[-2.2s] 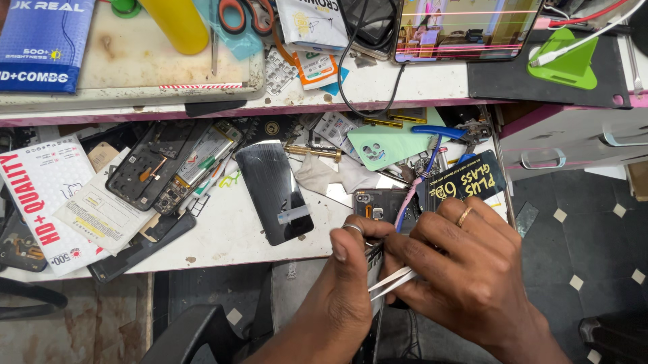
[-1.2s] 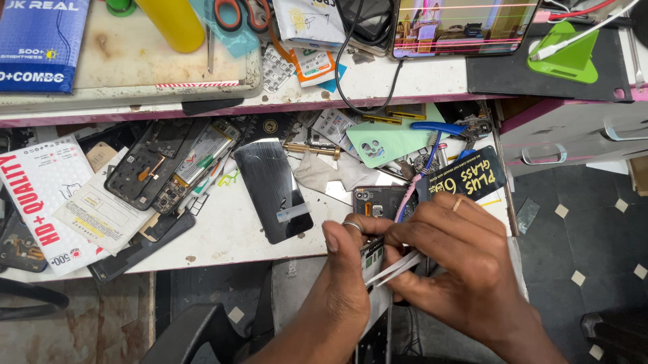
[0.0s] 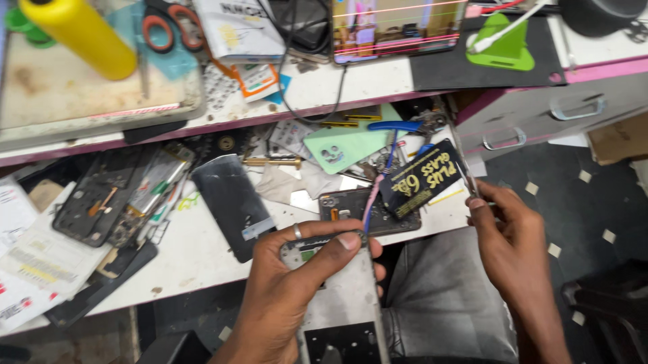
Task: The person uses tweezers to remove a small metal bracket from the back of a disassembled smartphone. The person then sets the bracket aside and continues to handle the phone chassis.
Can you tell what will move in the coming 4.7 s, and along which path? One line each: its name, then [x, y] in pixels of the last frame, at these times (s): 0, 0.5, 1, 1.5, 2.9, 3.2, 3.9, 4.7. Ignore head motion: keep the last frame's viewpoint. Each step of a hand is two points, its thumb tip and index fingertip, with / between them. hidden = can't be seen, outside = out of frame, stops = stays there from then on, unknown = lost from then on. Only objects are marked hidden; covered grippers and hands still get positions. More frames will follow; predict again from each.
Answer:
disassembled phone chassis: [339, 308] [344, 285] [344, 252] [348, 254] hidden hidden [345, 287] [353, 291]
metal tweezers: [467, 182] [461, 193] [456, 180] [449, 156] hidden hidden hidden hidden
left hand: [356, 242]/[365, 230] [362, 225]/[368, 222] [355, 217]/[366, 213] [345, 222]/[369, 210] unknown
right hand: [472, 202]/[468, 184] [469, 208]/[477, 200] [462, 199]/[468, 190] [464, 186]/[460, 163] outside outside [364, 301]/[347, 278] [378, 300]/[364, 285]

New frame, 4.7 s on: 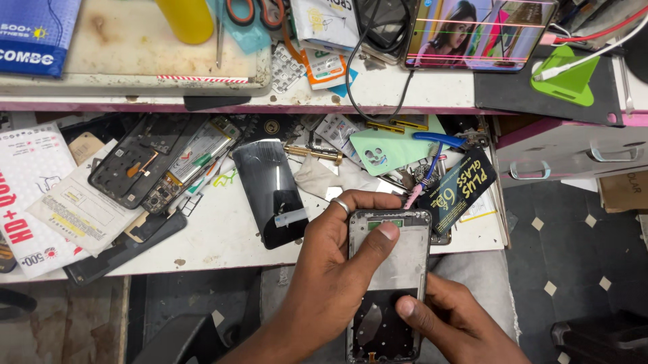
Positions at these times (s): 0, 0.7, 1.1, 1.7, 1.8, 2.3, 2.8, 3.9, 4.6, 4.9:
disassembled phone chassis: [388, 285] [382, 281] [383, 284] [385, 284] [384, 285] [383, 280] [377, 279] [370, 267] [375, 257] [376, 269]
metal tweezers: hidden hidden hidden hidden hidden hidden hidden [500, 183] [595, 190] [597, 225]
left hand: [392, 229]/[398, 212] [387, 231]/[394, 208] [393, 227]/[395, 215] [397, 233]/[399, 213] [400, 235]/[400, 214] [383, 232]/[398, 209] [386, 229]/[391, 209] [357, 203]/[362, 195] [345, 199]/[384, 185] [381, 230]/[387, 207]
right hand: [404, 300]/[388, 284] [398, 301]/[380, 278] [388, 308]/[371, 292] [399, 304]/[393, 281] [399, 304]/[391, 280] [393, 294]/[381, 291] [383, 301]/[370, 284] [510, 215]/[517, 216] [622, 233]/[616, 230] [554, 266]/[551, 224]

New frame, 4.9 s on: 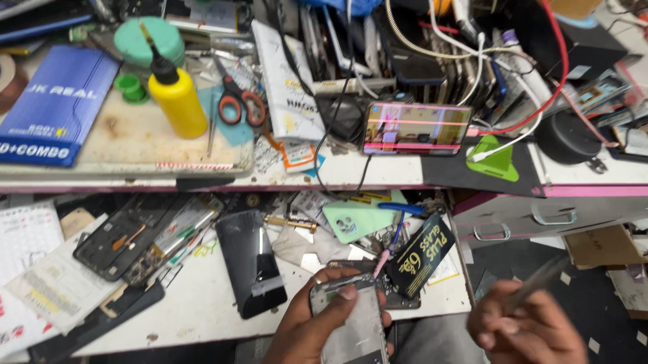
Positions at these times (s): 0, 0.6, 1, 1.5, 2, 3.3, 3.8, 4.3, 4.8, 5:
disassembled phone chassis: [352, 332] [356, 356] [357, 357] [360, 360] [361, 357] outside outside stops
metal tweezers: [533, 284] [384, 310] [386, 311] [384, 313] [396, 306] [331, 306] [366, 316] [373, 325] [375, 316] [382, 329]
left hand: [355, 294]/[360, 273] [374, 317]/[374, 289] [373, 314]/[371, 291] [375, 317]/[375, 299] [383, 313]/[380, 298] [292, 311]/[307, 306] [317, 273]/[366, 310] [314, 276]/[364, 313] stops
right hand: [507, 323]/[498, 284] [406, 319]/[403, 301] [404, 321]/[401, 301] [401, 321]/[396, 298] [403, 316]/[402, 297] [352, 315]/[349, 295] [388, 327]/[388, 305] [391, 321]/[389, 317] [389, 332]/[385, 308] [384, 342]/[383, 311]

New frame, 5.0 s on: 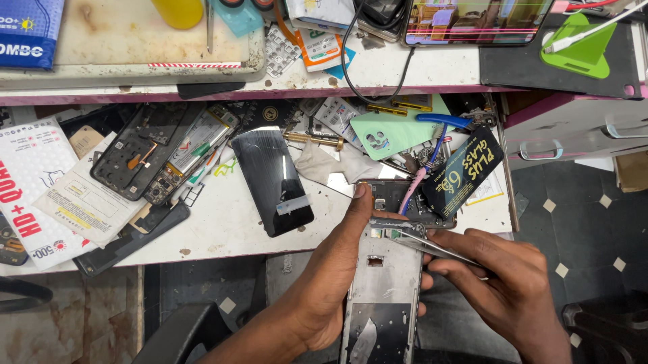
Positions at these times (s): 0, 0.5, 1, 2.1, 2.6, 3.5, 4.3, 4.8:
metal tweezers: [435, 249] [412, 240] [410, 236] [410, 240] [405, 238] [410, 243] [417, 249] [415, 241]
left hand: [355, 186]/[421, 234] [353, 186]/[420, 234] [351, 186]/[420, 233] [355, 188]/[417, 237] [359, 190]/[414, 236] [360, 188]/[407, 232] [361, 184]/[411, 228] [359, 182]/[409, 226]
right hand: [436, 262]/[436, 229] [428, 253]/[428, 224] [431, 249]/[429, 227] [433, 250]/[429, 232] [435, 257]/[420, 234] [427, 254]/[428, 239] [431, 249]/[439, 239] [438, 243]/[439, 233]

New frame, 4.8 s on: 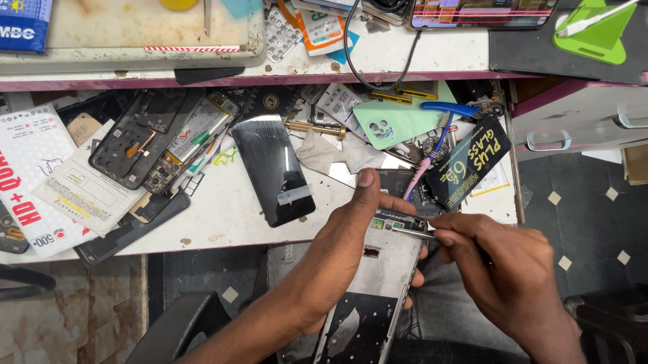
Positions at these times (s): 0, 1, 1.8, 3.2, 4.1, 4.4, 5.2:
disassembled phone chassis: [373, 284] [372, 280] [380, 274] [396, 264] [371, 244] [354, 234] [284, 189]
metal tweezers: [417, 233] [440, 229] [448, 244] [464, 250] [461, 219] [521, 179] [515, 156]
left hand: [361, 171]/[412, 217] [353, 167]/[411, 211] [345, 166]/[417, 196] [397, 202]/[406, 203] [378, 193]/[381, 194] [359, 185]/[360, 186] [266, 138]/[273, 130]
right hand: [441, 235]/[442, 225] [447, 236]/[441, 210] [452, 246]/[452, 228] [440, 261]/[418, 258] [459, 225]/[442, 204] [525, 204]/[530, 202] [520, 184]/[524, 165]

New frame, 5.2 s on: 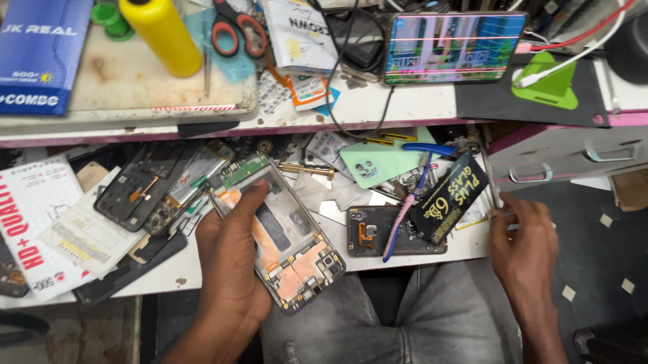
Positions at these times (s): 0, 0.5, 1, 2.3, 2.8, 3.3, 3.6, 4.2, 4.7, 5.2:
disassembled phone chassis: [276, 231] [294, 251] [435, 322] [423, 327] [448, 343] [444, 336] [438, 330] [424, 320] [417, 310] [417, 308]
black Plus Glass card: [450, 198] [450, 198] [450, 198] [450, 198] [450, 198] [450, 189] [494, 179] [486, 173] [520, 167] [492, 138]
black phone screen with tape: [266, 201] [266, 201] [266, 201] [254, 219] [258, 214] stops
left hand: [259, 186]/[265, 177] [295, 215]/[301, 212] [434, 343]/[428, 338] [429, 347]/[428, 350] [444, 359]/[438, 356] [452, 358]/[443, 360] [447, 349]/[452, 346] [437, 331]/[443, 324] [428, 332]/[432, 315] [424, 330]/[427, 316]
right hand: [500, 214]/[502, 196] [486, 209]/[487, 202] [378, 248]/[380, 239] [274, 265]/[283, 235] [407, 262]/[393, 182] [437, 232]/[452, 184] [516, 206]/[517, 190] [504, 230]/[492, 206] [538, 201]/[540, 185] [510, 181]/[511, 164]

